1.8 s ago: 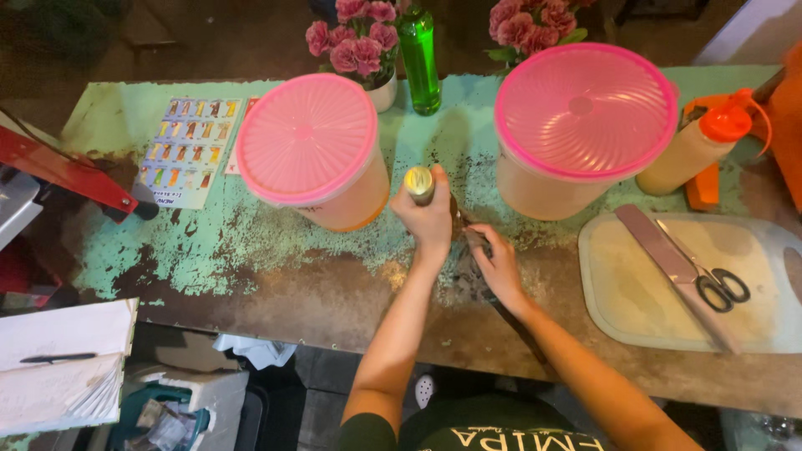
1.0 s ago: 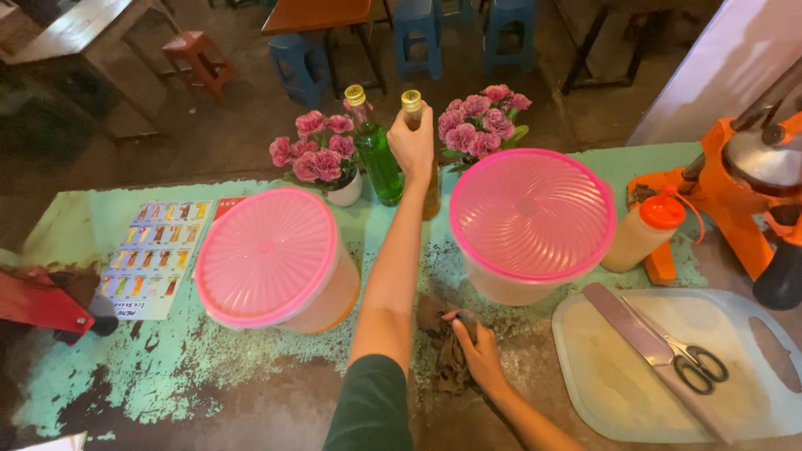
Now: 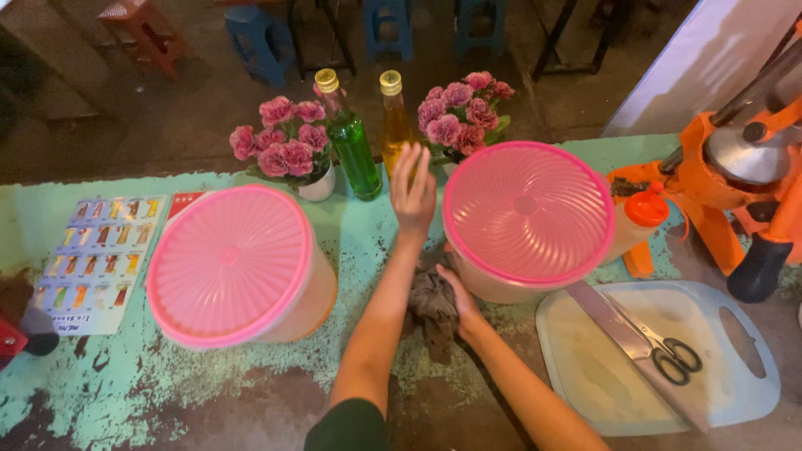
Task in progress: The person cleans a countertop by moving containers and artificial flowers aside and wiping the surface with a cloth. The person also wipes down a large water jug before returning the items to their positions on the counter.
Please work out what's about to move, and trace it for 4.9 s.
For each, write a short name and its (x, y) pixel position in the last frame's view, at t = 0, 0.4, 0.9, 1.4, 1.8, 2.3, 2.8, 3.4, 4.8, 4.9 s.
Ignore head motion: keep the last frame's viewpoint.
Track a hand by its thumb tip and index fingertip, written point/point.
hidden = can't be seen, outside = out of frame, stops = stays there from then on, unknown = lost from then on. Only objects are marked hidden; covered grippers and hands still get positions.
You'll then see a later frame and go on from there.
brown cleaning cloth: (432, 307) (458, 315) (466, 337) (465, 360) (467, 345) (476, 323) (459, 345) (456, 330) stops
white pot of pink artificial flowers: (461, 123) (461, 123) (463, 154) (420, 225) (411, 310) (408, 306) (418, 306) (412, 308) (412, 313) (411, 305)
left hand: (426, 167)/(424, 152) (467, 179)/(457, 165) (476, 196)/(451, 179) (443, 273)/(422, 233) (446, 356)/(437, 330) (446, 359)/(432, 333) (440, 356)/(414, 315) (434, 356)/(407, 315) (437, 355)/(393, 311) (435, 351)/(401, 305)
right hand: (442, 268)/(441, 264) (471, 279)/(472, 275) (482, 305)/(471, 284) (495, 326)/(472, 317) (474, 317)/(470, 298) (478, 322)/(468, 317) (472, 316)/(462, 327) (456, 309)/(454, 308) (452, 293)/(448, 277) (451, 292)/(448, 277)

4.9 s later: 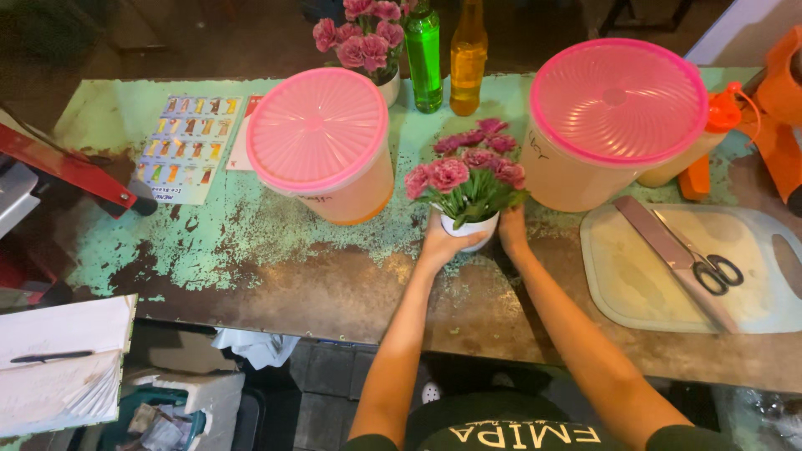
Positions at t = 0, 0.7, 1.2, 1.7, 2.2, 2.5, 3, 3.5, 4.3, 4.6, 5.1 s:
brown cleaning cloth: (501, 237) (489, 248) (526, 230) (492, 247) (495, 258) (500, 277) (525, 329) outside outside outside outside
white pot of pink artificial flowers: (467, 192) (452, 191) (462, 210) (450, 208) (458, 206) (458, 200) (446, 238) hidden hidden hidden hidden
left hand: (483, 239)/(454, 200) (483, 230)/(457, 216) (485, 246)/(477, 234) (473, 254)/(468, 242) (467, 253)/(427, 222) (476, 245)/(435, 214) (470, 268)/(401, 243) outside outside outside outside
right hand: (501, 198)/(498, 186) (504, 216)/(488, 210) (512, 216)/(504, 230) (487, 234)/(483, 230) (506, 235)/(502, 229) (492, 278)/(495, 260) (531, 345)/(532, 328) outside outside outside outside

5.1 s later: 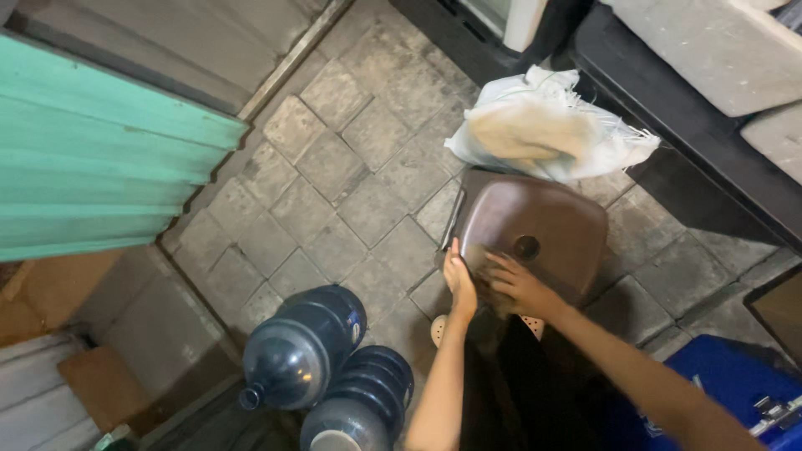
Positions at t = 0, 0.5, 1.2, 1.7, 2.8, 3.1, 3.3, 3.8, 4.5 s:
brown cleaning cloth: (494, 278) (509, 280) (532, 270) (500, 312) (686, 355) (721, 310) (611, 179) (635, 181) (693, 193)
large blue water jug: (303, 346) (303, 346) (301, 349) (311, 346) (511, 294) (541, 280) (540, 281) (549, 279) (554, 268)
left hand: (453, 253)/(453, 236) (457, 259)/(446, 240) (273, 372)/(231, 373) (297, 375)/(274, 367) outside (788, 422)/(756, 388) (788, 421)/(760, 388) (801, 432)/(783, 392) outside/(795, 399)
right hand: (499, 296)/(493, 282) (530, 302)/(525, 286) (518, 289)/(530, 273) (491, 328)/(497, 313) (718, 404)/(710, 352) (683, 312)/(696, 266) (594, 196)/(624, 148) (626, 196)/(620, 165) (664, 207)/(706, 175)

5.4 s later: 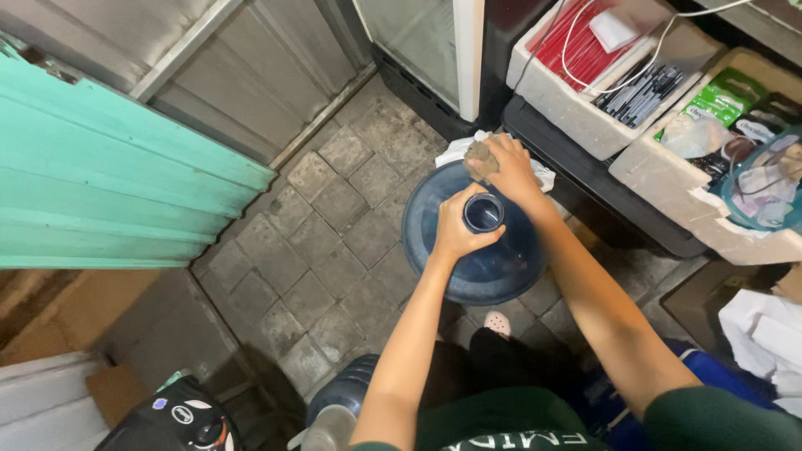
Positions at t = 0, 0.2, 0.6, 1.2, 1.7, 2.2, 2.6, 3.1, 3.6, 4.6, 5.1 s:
brown cleaning cloth: (482, 159) (521, 210) (528, 225) (497, 214) (494, 206) (528, 216) (546, 255) (553, 254) (569, 249) (351, 366) (369, 368)
large blue water jug: (476, 232) (477, 233) (476, 238) (460, 236) (488, 264) (493, 268) (496, 260) (504, 262) (505, 259) (250, 403) (258, 371)
left hand: (503, 231)/(490, 206) (497, 232)/(488, 206) (501, 204)/(484, 202) (455, 211)/(468, 209) (490, 236)/(503, 249) (498, 229)/(513, 242) (486, 214)/(509, 224) (528, 247)/(507, 213) (522, 234)/(510, 221) (246, 382)/(237, 393) (255, 367)/(247, 381)
right hand: (473, 168)/(485, 147) (504, 219)/(515, 202) (511, 234)/(520, 220) (484, 217)/(488, 197) (492, 210)/(490, 195) (518, 218)/(521, 199) (535, 264)/(542, 236) (546, 258)/(553, 240) (563, 233)/(580, 227) (341, 363)/(344, 356) (359, 361)/(362, 360)

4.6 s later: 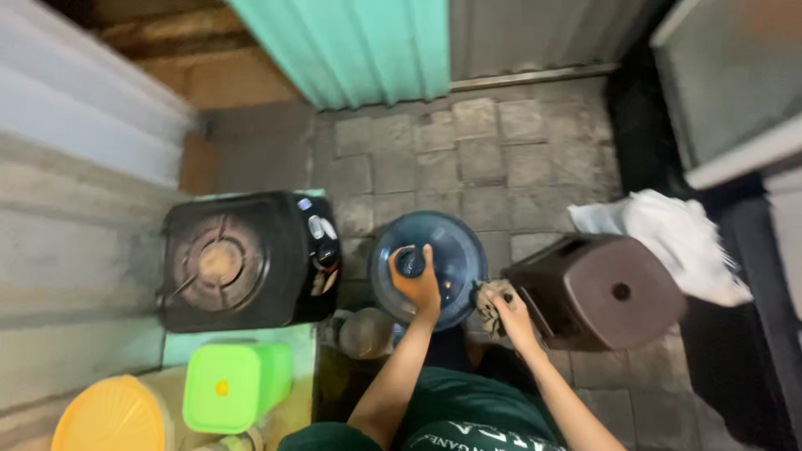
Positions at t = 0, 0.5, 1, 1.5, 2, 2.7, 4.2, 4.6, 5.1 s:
brown cleaning cloth: (494, 304) (473, 314) (479, 319) (501, 334) outside outside outside outside outside
large blue water jug: (427, 268) (378, 241) (374, 241) (380, 247) hidden hidden hidden hidden hidden
left hand: (427, 248)/(412, 250) (375, 235)/(359, 240) (376, 247)/(356, 236) (407, 263)/(378, 238) (604, 402)/(611, 393) outside outside outside outside
right hand: (490, 296)/(489, 291) (471, 302)/(468, 302) (477, 308)/(477, 308) (507, 321)/(500, 320) outside outside outside outside outside

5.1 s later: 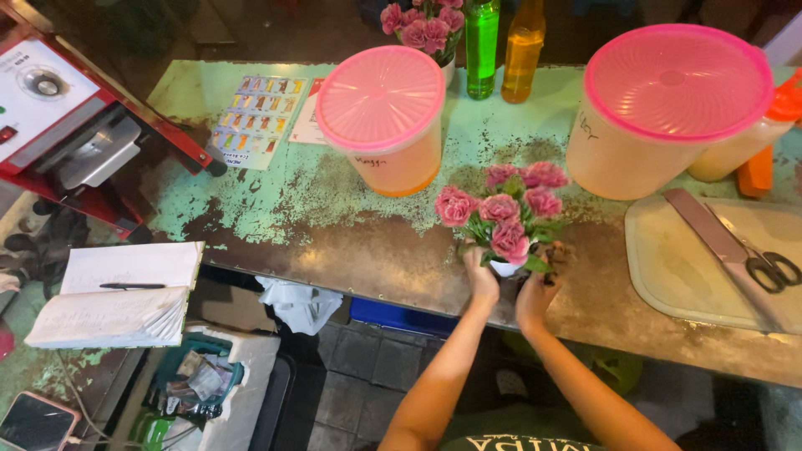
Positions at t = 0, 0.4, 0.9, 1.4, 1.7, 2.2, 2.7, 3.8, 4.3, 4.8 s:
brown cleaning cloth: (551, 261) (555, 261) (550, 255) (545, 248) (548, 250) (549, 246) (543, 249) (548, 257) (515, 193) (525, 168)
white pot of pink artificial flowers: (505, 223) (510, 226) (511, 221) (522, 96) (562, 65) (577, 47) (574, 55) stops
white pot of pink artificial flowers: (426, 31) (426, 31) (426, 31) (426, 31) (426, 31) (426, 31) (426, 31) (422, 52) (454, 145) (472, 147)
plastic tub with light pink lid: (385, 119) (385, 119) (385, 119) (385, 119) (385, 119) (385, 119) (382, 114) (331, 118) stops
left hand: (487, 246)/(484, 235) (463, 225)/(473, 219) (479, 215)/(484, 208) (500, 121)/(502, 113) (543, 100)/(543, 89) (560, 86)/(551, 71) (450, 140)/(443, 130) (453, 90)/(424, 73) (491, 190)/(480, 170) (485, 194)/(481, 180)
right hand: (544, 262)/(549, 256) (533, 246)/(529, 236) (533, 239)/(527, 230) (543, 242)/(540, 230) (542, 244)/(539, 231) (542, 242)/(539, 231) (546, 246)/(542, 235) (557, 253)/(553, 241) (519, 179)/(515, 173) (519, 151)/(502, 154)

